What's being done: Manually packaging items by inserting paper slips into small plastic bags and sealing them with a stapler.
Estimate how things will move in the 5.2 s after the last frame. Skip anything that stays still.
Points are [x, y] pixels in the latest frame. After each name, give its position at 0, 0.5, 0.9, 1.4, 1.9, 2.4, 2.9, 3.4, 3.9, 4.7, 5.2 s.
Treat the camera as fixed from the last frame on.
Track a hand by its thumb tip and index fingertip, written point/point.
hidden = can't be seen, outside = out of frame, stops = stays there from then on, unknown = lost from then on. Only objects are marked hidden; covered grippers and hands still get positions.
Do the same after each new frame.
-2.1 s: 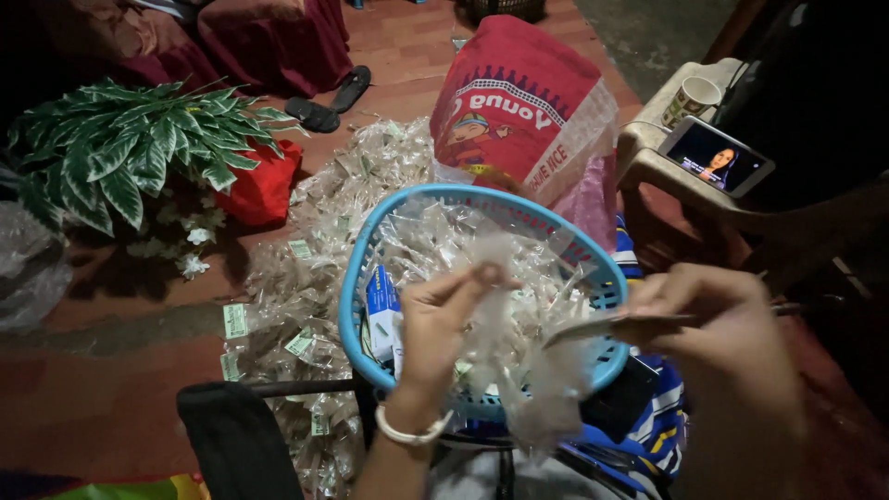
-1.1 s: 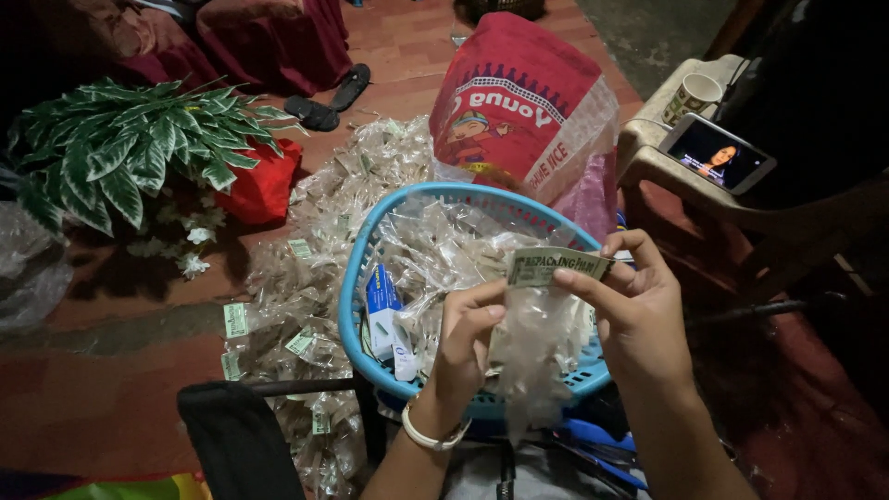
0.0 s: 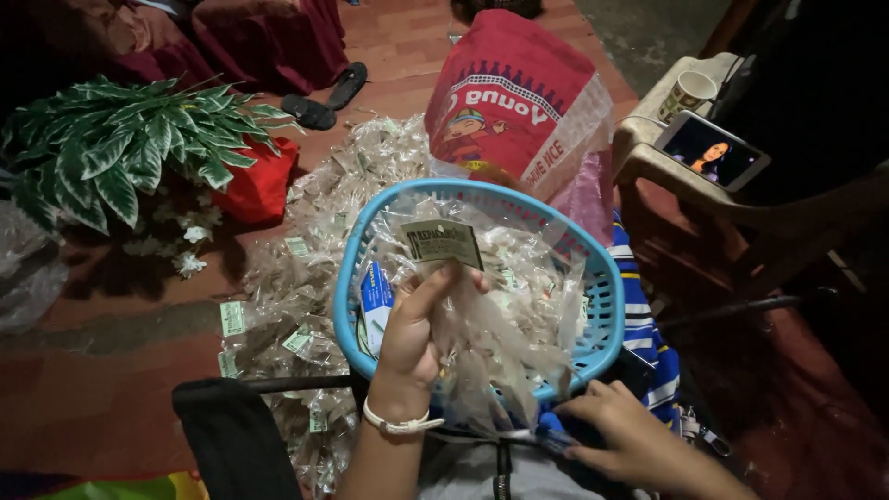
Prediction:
blue stapler: [558, 432] [637, 400] [674, 284] [625, 279] [642, 283] [563, 409] [566, 428] stops
clear bags with green paper label: [461, 294] [497, 303] [553, 305] [552, 321] [557, 319] [436, 290] [458, 290] [446, 278] [438, 260] stops
bunch of small clear bags: hidden hidden hidden hidden hidden hidden hidden [527, 285] [590, 262] [567, 274] [575, 252]
left hand: [451, 269]/[468, 271] [495, 278]/[500, 272] [549, 325]/[548, 302] [558, 314]/[570, 300] [534, 347]/[568, 299] [422, 270]/[443, 259] [453, 261]/[454, 264] [448, 270]/[400, 240] [453, 270]/[421, 232] [584, 331]/[548, 250] [538, 304]/[557, 258]
right hand: [567, 455]/[554, 417] [681, 347]/[609, 345] [714, 239]/[699, 212] [710, 221]/[629, 262] [735, 241]/[641, 272] [529, 419]/[542, 422] [571, 341]/[582, 332] [505, 283]/[538, 283] [567, 260]/[570, 251] [528, 267]/[539, 287] [580, 205]/[572, 215]

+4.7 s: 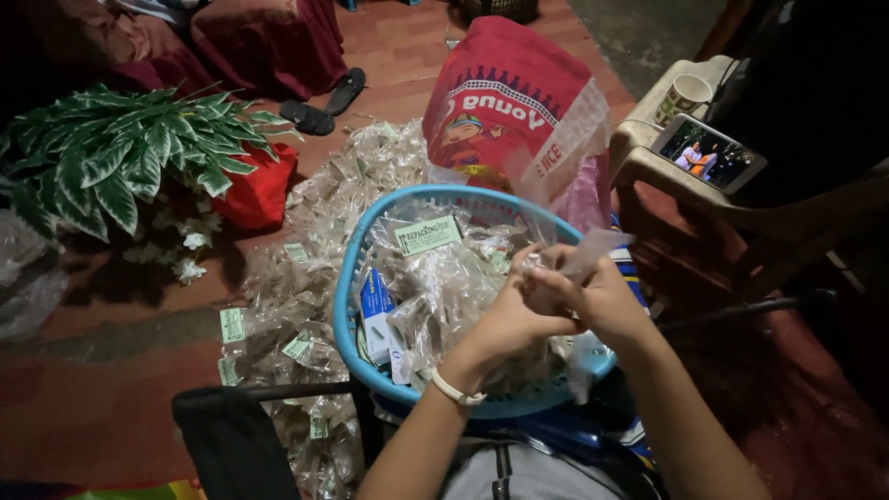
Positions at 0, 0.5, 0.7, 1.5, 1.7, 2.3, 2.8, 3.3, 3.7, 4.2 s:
bunch of small clear bags: [567, 278] [574, 256] [580, 264] [517, 293] [529, 287] [541, 281] [546, 287] stops
left hand: [584, 335]/[548, 254] [538, 308]/[556, 262] [533, 306]/[554, 269] [545, 251]/[533, 237] [555, 283]/[536, 256] [557, 279]/[561, 274] [567, 283]/[558, 265] [532, 247]/[530, 231] [532, 254]/[538, 242] [536, 242]/[552, 229]
right hand: [527, 271]/[539, 291] [578, 209]/[571, 219] [643, 188]/[625, 206] [540, 301]/[537, 304] [537, 278]/[539, 276] [549, 242]/[559, 195] [576, 213]/[576, 208] [572, 266]/[581, 266] [579, 229]/[591, 209] [557, 255]/[570, 248]

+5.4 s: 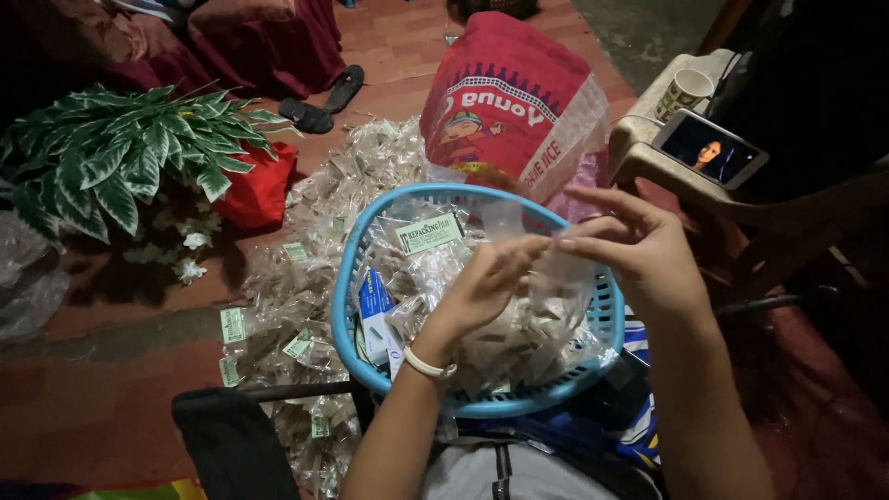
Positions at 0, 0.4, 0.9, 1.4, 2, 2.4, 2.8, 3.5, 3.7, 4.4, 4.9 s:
clear bags with green paper label: [435, 258] [435, 258] [435, 258] [435, 258] [459, 266] [481, 273] [502, 280] [507, 329] [515, 318] [522, 283] [537, 296]
bunch of small clear bags: [539, 285] [554, 289] [548, 289] [546, 290] [444, 309] [432, 320] [424, 302] [504, 366] [513, 355] [525, 319] [540, 345]
left hand: [541, 251]/[565, 258] [553, 291]/[566, 306] [532, 252]/[569, 233] [546, 242]/[575, 252] [390, 226]/[410, 265] [368, 242]/[380, 269] [370, 227]/[386, 254] [514, 288]/[523, 262] [510, 282]/[526, 269] [541, 297]/[535, 265] [550, 283]/[551, 273]
right hand: [556, 248]/[568, 202] [554, 255]/[566, 237] [548, 225]/[557, 217] [557, 211]/[565, 200] [456, 217]/[465, 190] [449, 231]/[451, 212] [534, 264]/[535, 226] [542, 287]/[572, 282] [544, 271]/[586, 272] [549, 256]/[596, 234] [577, 281]/[608, 252]

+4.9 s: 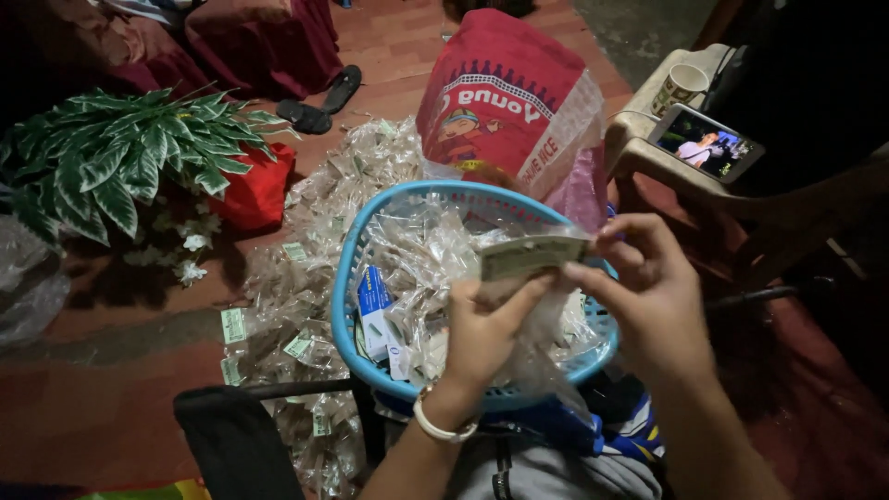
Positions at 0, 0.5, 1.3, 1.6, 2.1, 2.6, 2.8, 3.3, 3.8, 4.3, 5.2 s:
blue stapler: [569, 426] [564, 422] [662, 257] [627, 263] [645, 272] [700, 261] [715, 268] [685, 265] [670, 275] [683, 276] [543, 422]
clear bags with green paper label: [531, 292] [458, 275] [537, 302] [534, 315] [556, 315] [535, 318] [544, 329] [572, 316] [574, 326] [593, 348] [220, 389]
bunch of small clear bags: [535, 340] [479, 320] hidden hidden hidden [542, 366] [542, 394] hidden hidden hidden [284, 388]
left hand: [544, 279]/[546, 269] [471, 260]/[469, 247] [555, 306]/[555, 302] [558, 306]/[560, 307] [571, 316]/[570, 294] [542, 299]/[538, 298] [554, 308]/[551, 298] [573, 329]/[569, 299] [572, 329]/[569, 313] [561, 371]/[593, 331] [187, 398]/[203, 365]
right hand: [571, 277]/[602, 248] [545, 441]/[554, 423] [646, 242]/[639, 222] [713, 213]/[611, 248] [697, 241]/[618, 257] [788, 220]/[684, 235] [797, 226]/[699, 242] [765, 209]/[668, 243] [724, 223]/[643, 257] [765, 227]/[665, 268] [524, 446]/[537, 423]

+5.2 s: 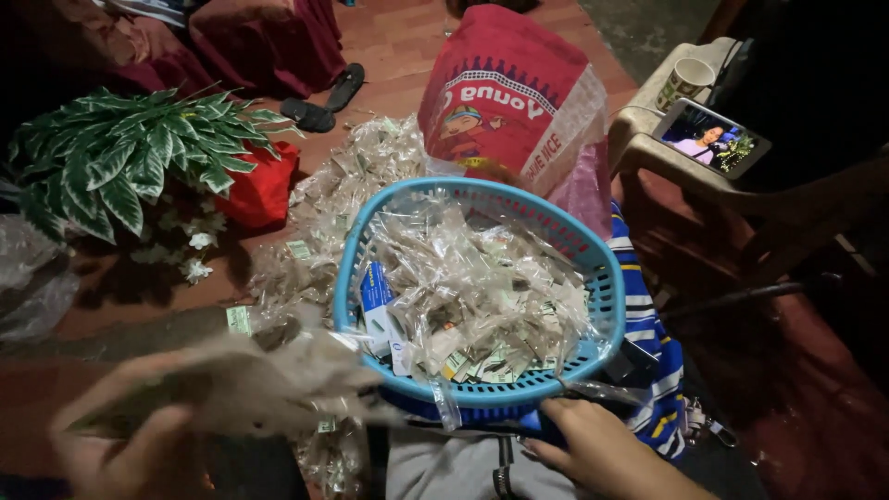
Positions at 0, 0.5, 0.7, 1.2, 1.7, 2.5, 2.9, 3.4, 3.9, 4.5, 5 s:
blue stapler: [545, 422] [565, 425] stops
clear bags with green paper label: [222, 389] [121, 299] [182, 274] [248, 341] stops
bunch of small clear bags: [285, 389] [191, 335] hidden hidden hidden hidden hidden hidden hidden hidden hidden
bunch of small clear bags: hidden [479, 273] [467, 274] [480, 285] [540, 266] [533, 258] [529, 246] [505, 285] [464, 255] stops
left hand: [188, 398]/[204, 366] [64, 238]/[34, 263] [121, 229]/[85, 206] [378, 261]/[377, 238] [491, 313]/[442, 218] [528, 296]/[529, 273] [505, 287]/[517, 296] [498, 274]/[509, 253] [488, 246]/[498, 251] [471, 231]/[496, 234] [487, 234]/[493, 230]
right hand: [526, 446]/[539, 423] [511, 300]/[507, 295] [450, 260]/[487, 286] [483, 268]/[490, 261] [540, 259]/[545, 247] [544, 231]/[552, 246] [679, 156]/[655, 173] [510, 360]/[507, 341] [543, 453]/[508, 430] [556, 454]/[516, 429] [540, 442]/[526, 430]

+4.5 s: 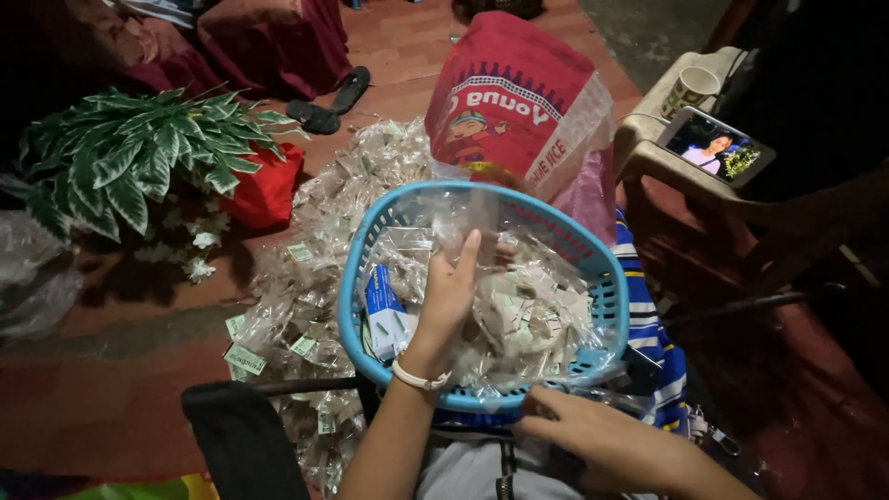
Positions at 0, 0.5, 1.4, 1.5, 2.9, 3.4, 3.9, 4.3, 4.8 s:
bunch of small clear bags: [475, 253] [476, 256] [525, 278] [525, 277] [508, 285] [432, 295] [429, 296] [455, 304] [504, 305]
green paper label: hidden hidden hidden hidden hidden hidden [510, 310] [560, 266] [571, 270]
left hand: [476, 234]/[501, 238] [492, 237]/[498, 233] [548, 259]/[569, 258] [524, 249]/[561, 257] [508, 253]/[516, 242] [396, 250]/[402, 238] [392, 250]/[398, 236] [441, 259]/[451, 249] [512, 273]/[519, 263]
right hand: [559, 457]/[519, 432] [544, 444]/[530, 433] [531, 241]/[543, 220] [535, 243]/[557, 201] [507, 233]/[514, 218] [501, 315]/[505, 303] [514, 305]/[516, 303] [565, 282]/[575, 257] [560, 283]/[575, 258]

